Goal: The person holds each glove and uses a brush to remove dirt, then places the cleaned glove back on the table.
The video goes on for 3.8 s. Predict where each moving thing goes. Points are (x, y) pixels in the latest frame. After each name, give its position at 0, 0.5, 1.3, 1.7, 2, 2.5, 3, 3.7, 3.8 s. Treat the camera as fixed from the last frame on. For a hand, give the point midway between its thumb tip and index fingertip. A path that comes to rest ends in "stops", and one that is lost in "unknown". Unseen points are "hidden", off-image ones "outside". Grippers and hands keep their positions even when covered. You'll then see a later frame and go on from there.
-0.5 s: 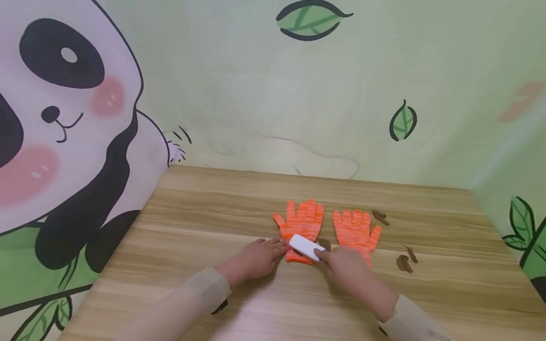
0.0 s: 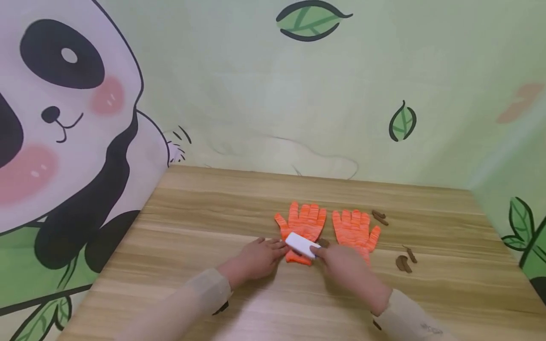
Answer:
white scrub brush with blue handle: (305, 246) (319, 238) (304, 241) (325, 250) (304, 247) (321, 239) (338, 247) (323, 248) (307, 244)
right hand: (310, 249) (321, 245) (311, 246) (327, 254) (310, 248) (326, 246) (341, 252) (327, 253) (313, 249)

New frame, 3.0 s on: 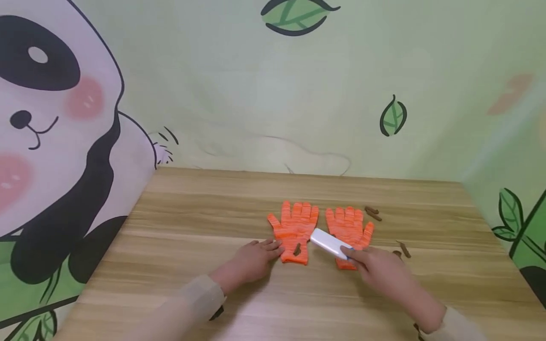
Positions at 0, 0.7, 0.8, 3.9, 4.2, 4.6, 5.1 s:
white scrub brush with blue handle: (332, 245) (317, 247) (301, 244) (352, 252) (346, 255) (323, 242) (312, 240)
orange knit glove: (295, 231) (295, 231) (295, 231) (295, 233) (294, 239) (293, 246) (294, 245)
right hand: (335, 251) (321, 253) (307, 249) (352, 257) (345, 258) (323, 244) (313, 241)

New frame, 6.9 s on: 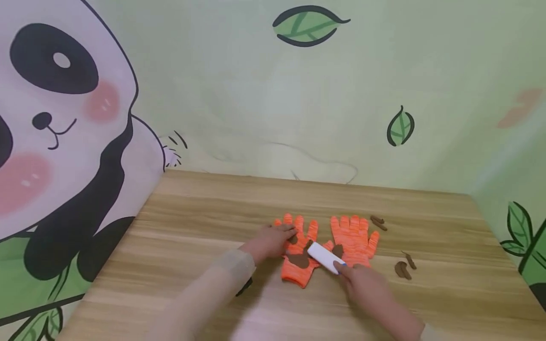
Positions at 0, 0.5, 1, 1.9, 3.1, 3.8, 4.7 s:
white scrub brush with blue handle: (327, 258) (328, 255) (315, 245) (343, 251) (329, 245) (324, 237) (322, 252)
right hand: (326, 261) (327, 257) (316, 248) (342, 256) (327, 245) (323, 242) (323, 256)

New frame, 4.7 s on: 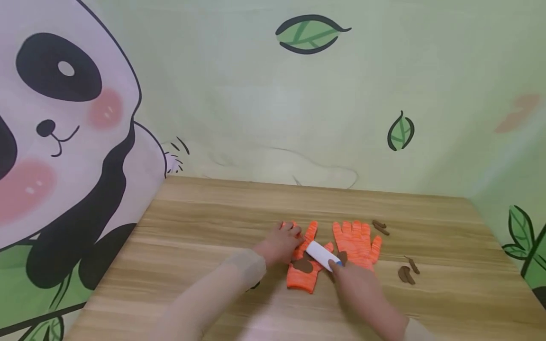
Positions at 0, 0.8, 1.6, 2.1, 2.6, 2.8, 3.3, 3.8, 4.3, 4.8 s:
white scrub brush with blue handle: (325, 257) (332, 259) (331, 269) (317, 244) (336, 271) (340, 247) (327, 264) (321, 257) (318, 253) (326, 255)
right hand: (326, 261) (334, 262) (333, 273) (316, 248) (339, 275) (337, 256) (330, 270) (322, 260) (320, 258) (329, 262)

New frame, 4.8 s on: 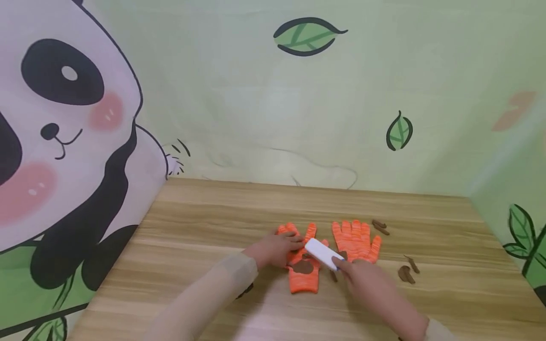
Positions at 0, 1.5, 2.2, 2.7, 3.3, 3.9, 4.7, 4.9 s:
white scrub brush with blue handle: (325, 255) (327, 260) (332, 265) (320, 258) (320, 258) (351, 258) (316, 245) (313, 252)
right hand: (328, 262) (330, 264) (334, 267) (326, 261) (324, 261) (352, 263) (318, 248) (316, 254)

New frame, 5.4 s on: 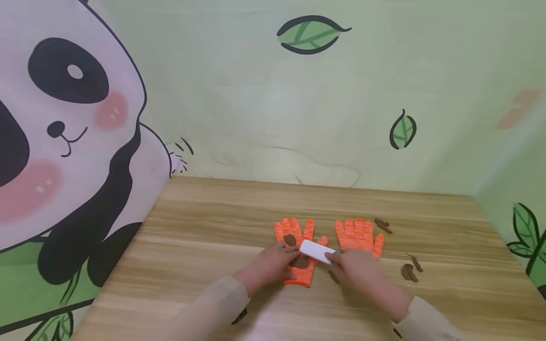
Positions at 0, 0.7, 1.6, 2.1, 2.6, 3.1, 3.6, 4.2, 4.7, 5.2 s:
white scrub brush with blue handle: (319, 252) (318, 248) (321, 248) (331, 237) (342, 225) (351, 225) (345, 247) (313, 235) (307, 242) (304, 240)
left hand: (293, 256) (296, 258) (297, 259) (298, 259) (298, 259) (295, 257) (299, 253) (285, 244) stops
right hand: (322, 253) (323, 253) (328, 245) (332, 241) (338, 233) (351, 231) (346, 251) (315, 239) (310, 244) (307, 242)

